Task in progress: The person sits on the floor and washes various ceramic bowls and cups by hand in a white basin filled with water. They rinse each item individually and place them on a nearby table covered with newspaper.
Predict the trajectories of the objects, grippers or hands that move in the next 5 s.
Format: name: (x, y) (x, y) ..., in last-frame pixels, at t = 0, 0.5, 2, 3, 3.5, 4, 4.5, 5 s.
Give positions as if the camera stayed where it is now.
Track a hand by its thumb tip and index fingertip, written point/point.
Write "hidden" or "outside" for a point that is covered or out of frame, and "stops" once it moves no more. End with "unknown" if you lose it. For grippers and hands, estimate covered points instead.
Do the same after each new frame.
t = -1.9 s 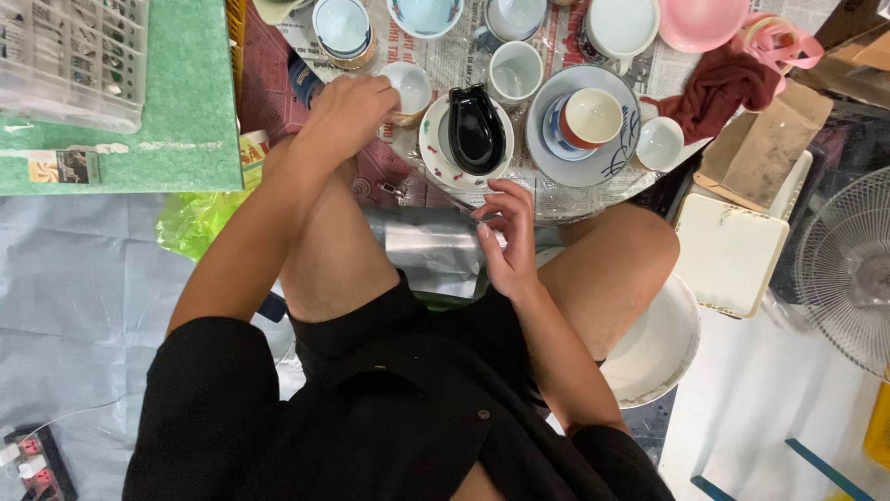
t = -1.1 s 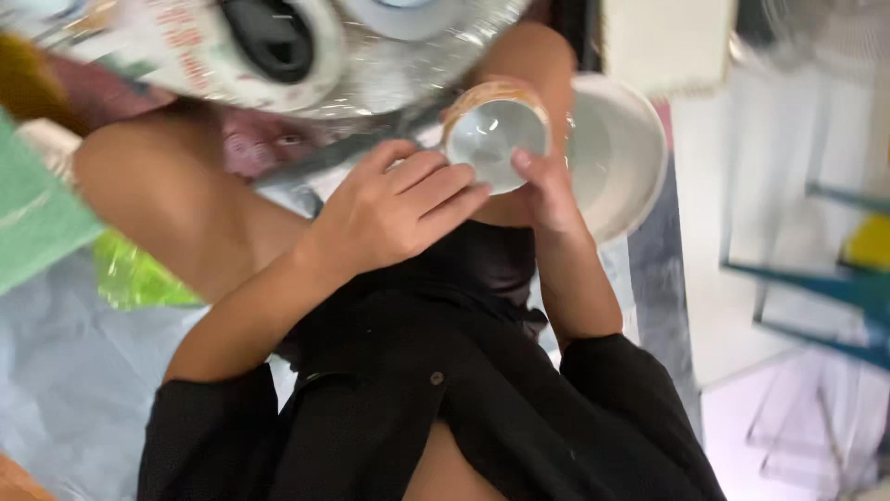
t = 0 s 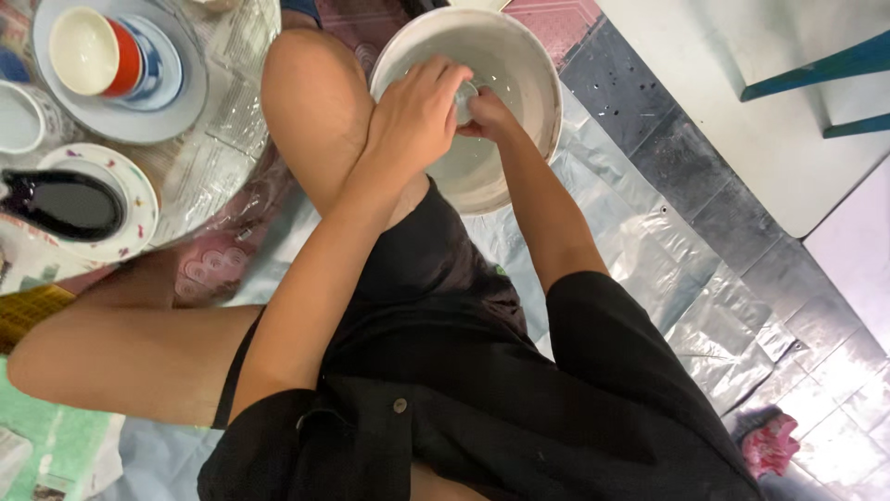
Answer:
small orange cup with white interior: (466, 103) (462, 96) (463, 80) hidden hidden (460, 77) (479, 86) (474, 88)
left hand: (450, 108)/(465, 75) (445, 140)/(467, 42) (452, 125)/(461, 51) (454, 81)/(451, 30) (446, 71)/(450, 38) (437, 113)/(459, 29) (454, 130)/(476, 64) (449, 124)/(464, 66)
right hand: (467, 105)/(470, 88) (478, 90)/(479, 68) (452, 118)/(454, 109) (429, 83)/(424, 86) (429, 107)/(433, 83) (460, 111)/(453, 102) (487, 142)/(457, 93) (469, 131)/(455, 104)

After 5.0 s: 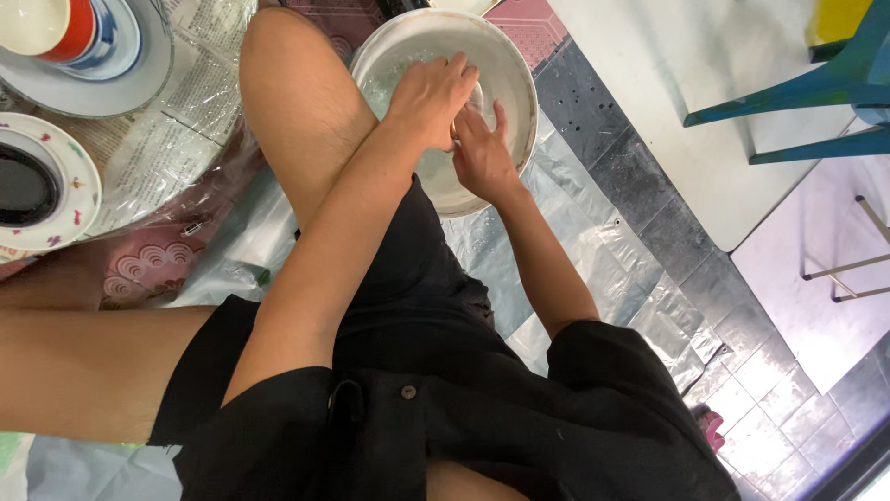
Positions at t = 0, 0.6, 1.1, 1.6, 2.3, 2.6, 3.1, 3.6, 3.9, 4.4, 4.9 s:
small orange cup with white interior: (470, 106) (473, 105) (476, 105) (451, 77) (450, 114) (454, 106) (448, 100) (442, 95) (451, 93) (475, 101) (475, 104)
left hand: (443, 140)/(461, 84) (447, 83)/(459, 61) (460, 135)/(482, 77) (443, 90)/(444, 24) (440, 77)/(447, 25) (441, 79)/(448, 27) (447, 65)/(454, 23) (448, 95)/(450, 48) (436, 142)/(448, 58) (459, 127)/(487, 57) (451, 132)/(475, 76)
right hand: (462, 148)/(450, 121) (486, 143)/(485, 125) (491, 129)/(495, 100) (438, 94)/(448, 62) (442, 85)/(429, 85) (455, 88)/(438, 90) (421, 92)/(430, 65) (441, 98)/(435, 72) (459, 92)/(448, 76) (499, 114)/(500, 86) (444, 155)/(449, 126)

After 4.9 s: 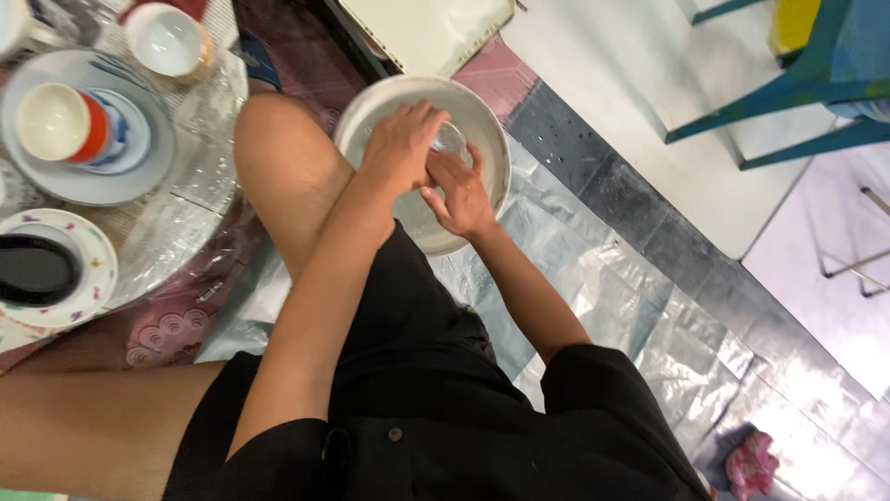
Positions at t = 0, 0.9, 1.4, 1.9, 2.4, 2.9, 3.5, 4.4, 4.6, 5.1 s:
small orange cup with white interior: (446, 142) (426, 135) (430, 128) (434, 121) (457, 140) (461, 137) (434, 143) (449, 135) stops
left hand: (428, 169)/(444, 117) (419, 157)/(421, 93) (411, 132)/(404, 100) (417, 142)/(411, 102) (447, 176)/(457, 109) (448, 176)/(457, 110) (415, 167)/(426, 109) (444, 130)/(436, 100) (442, 130)/(433, 93) (437, 114)/(434, 90)
right hand: (421, 190)/(424, 163) (450, 130)/(432, 132) (413, 134)/(410, 142) (424, 151)/(428, 149) (450, 173)/(448, 157) (464, 176)/(450, 150) (467, 167)/(463, 143) (446, 107)/(415, 117) (418, 153)/(407, 148) (423, 145)/(429, 109)

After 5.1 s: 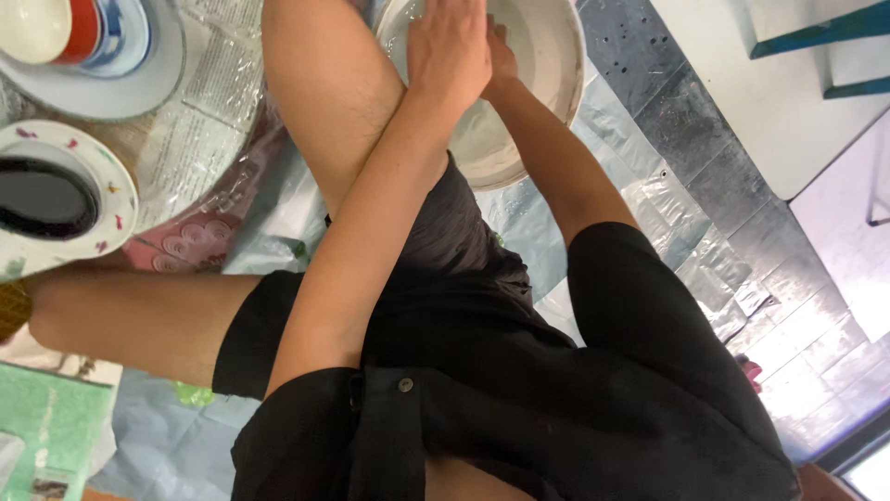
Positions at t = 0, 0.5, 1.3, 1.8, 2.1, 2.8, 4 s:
small orange cup with white interior: (489, 48) (492, 44) (446, 122) (470, 75) (494, 26) (450, 118) (517, 85)
left hand: (478, 27)/outside (461, 5)/outside (481, 15)/outside (494, 17)/(478, 1) (478, 4)/outside (484, 4)/outside (517, 117)/(539, 51)
right hand: (451, 61)/(463, 13) (479, 52)/(493, 1) (415, 110)/(421, 114) (441, 63)/(464, 18) (453, 58)/(498, 4) (424, 97)/(428, 99) (548, 70)/(501, 49)

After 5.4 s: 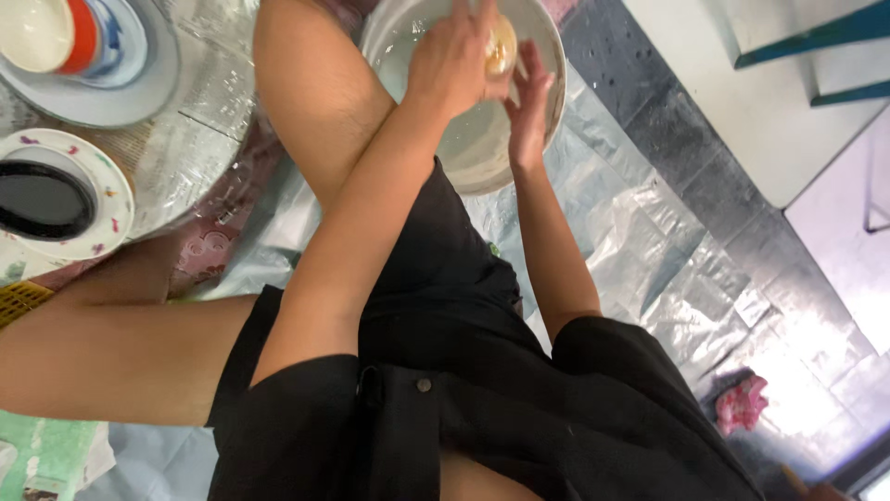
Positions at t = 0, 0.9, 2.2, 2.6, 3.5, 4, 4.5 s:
small orange cup with white interior: (498, 46) (474, 25) hidden outside outside stops
left hand: (500, 83)/outside (495, 60)/outside unknown
right hand: (554, 77)/(536, 37) (547, 70)/(530, 7) (89, 218)/(11, 198) (92, 218)/(18, 198) (93, 219)/(18, 198) (91, 214)/(12, 191) (82, 211)/(6, 190)

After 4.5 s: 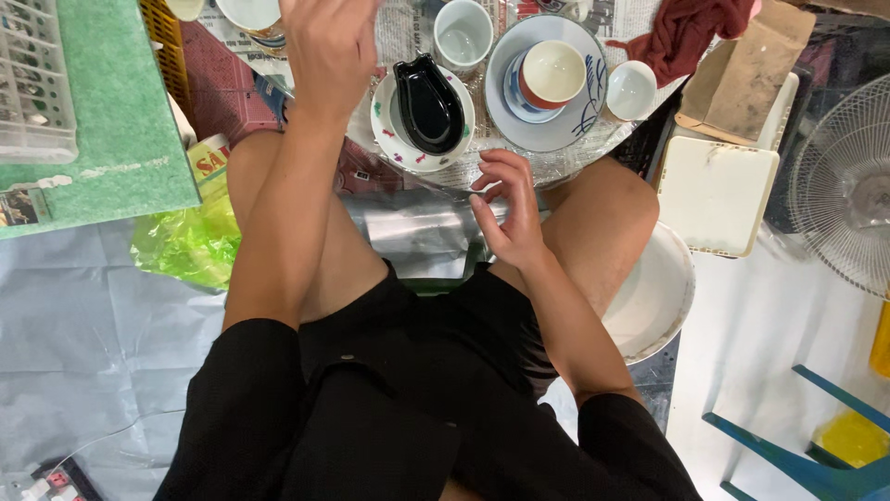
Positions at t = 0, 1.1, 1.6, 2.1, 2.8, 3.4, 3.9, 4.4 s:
light blue patterned bowl: hidden (747, 349) (641, 286) (602, 267) (622, 275) (609, 264) (606, 258) (667, 305)
right hand: (473, 198)/(483, 166) (758, 350)/(774, 330) (661, 285)/(668, 277) (619, 280)/(627, 265) (640, 269)/(632, 260) (624, 277)/(637, 259) (621, 272)/(621, 263) (686, 320)/(687, 303)

